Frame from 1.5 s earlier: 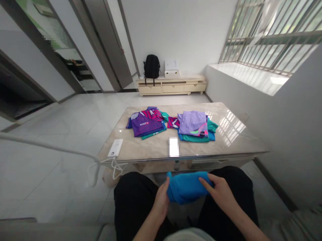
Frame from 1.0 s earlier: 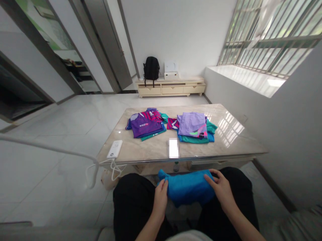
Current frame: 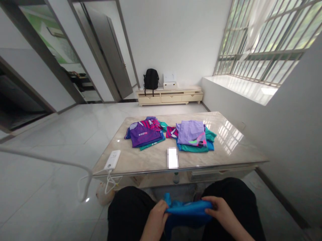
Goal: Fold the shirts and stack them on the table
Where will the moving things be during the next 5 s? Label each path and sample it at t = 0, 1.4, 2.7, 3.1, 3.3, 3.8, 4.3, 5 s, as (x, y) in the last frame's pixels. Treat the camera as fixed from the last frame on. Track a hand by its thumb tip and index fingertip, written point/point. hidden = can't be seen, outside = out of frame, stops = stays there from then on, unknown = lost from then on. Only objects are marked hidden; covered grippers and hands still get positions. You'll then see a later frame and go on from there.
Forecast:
turquoise blue shirt: (188, 212) (194, 133) stops
purple shirt with pink stripes: (145, 133) (145, 133) hidden (191, 189) (181, 199) (177, 206) (185, 191) (198, 208)
left hand: (167, 213)/(172, 215) (167, 140)/(165, 139) unknown
right hand: (206, 211)/(200, 200) (208, 153)/(206, 152) unknown

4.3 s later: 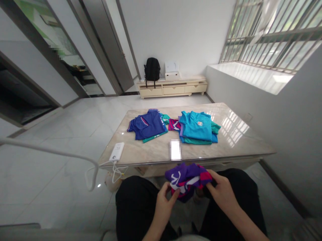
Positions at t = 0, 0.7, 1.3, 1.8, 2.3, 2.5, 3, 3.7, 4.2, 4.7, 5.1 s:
purple shirt with pink stripes: (187, 181) (200, 198) (197, 187) (187, 207) (191, 194) (194, 190) (200, 180) (182, 206) (180, 201) (192, 190) (195, 185)
left hand: (179, 188)/(177, 188) (187, 196)/(189, 197) (183, 195)/(185, 193) (185, 197)/(189, 192) (173, 192)/(177, 190) (169, 189)/(175, 184) (159, 182)/(164, 181) (187, 201)/(185, 202) (186, 204)/(186, 185) (171, 192)/(175, 191) (161, 184)/(166, 183)
right hand: (203, 179)/(198, 173) (207, 190)/(201, 183) (215, 175)/(210, 160) (194, 192)/(191, 196) (210, 176)/(207, 174) (214, 174)/(211, 174) (235, 162)/(232, 159) (184, 205)/(184, 204) (184, 202)/(183, 205) (215, 171)/(213, 170) (222, 165)/(222, 164)

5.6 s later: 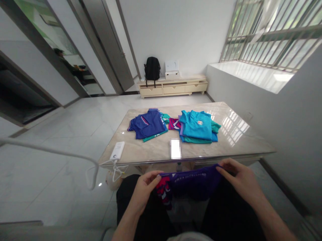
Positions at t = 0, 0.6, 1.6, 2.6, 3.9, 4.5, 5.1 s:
purple shirt with pink stripes: (189, 185) (187, 193) (187, 193) (186, 196) (189, 199) (191, 189) (193, 191)
left hand: (161, 176)/(163, 173) (184, 190)/(188, 186) (187, 193)/(188, 187) (180, 184)/(182, 183) (185, 194)/(184, 196) (179, 189)/(179, 191) (184, 200)/(183, 187)
right hand: (217, 168)/(220, 168) (185, 189)/(188, 189) (186, 188)/(188, 187) (188, 188)/(184, 186) (193, 187)/(189, 187) (202, 177)/(196, 176) (204, 176)/(199, 175)

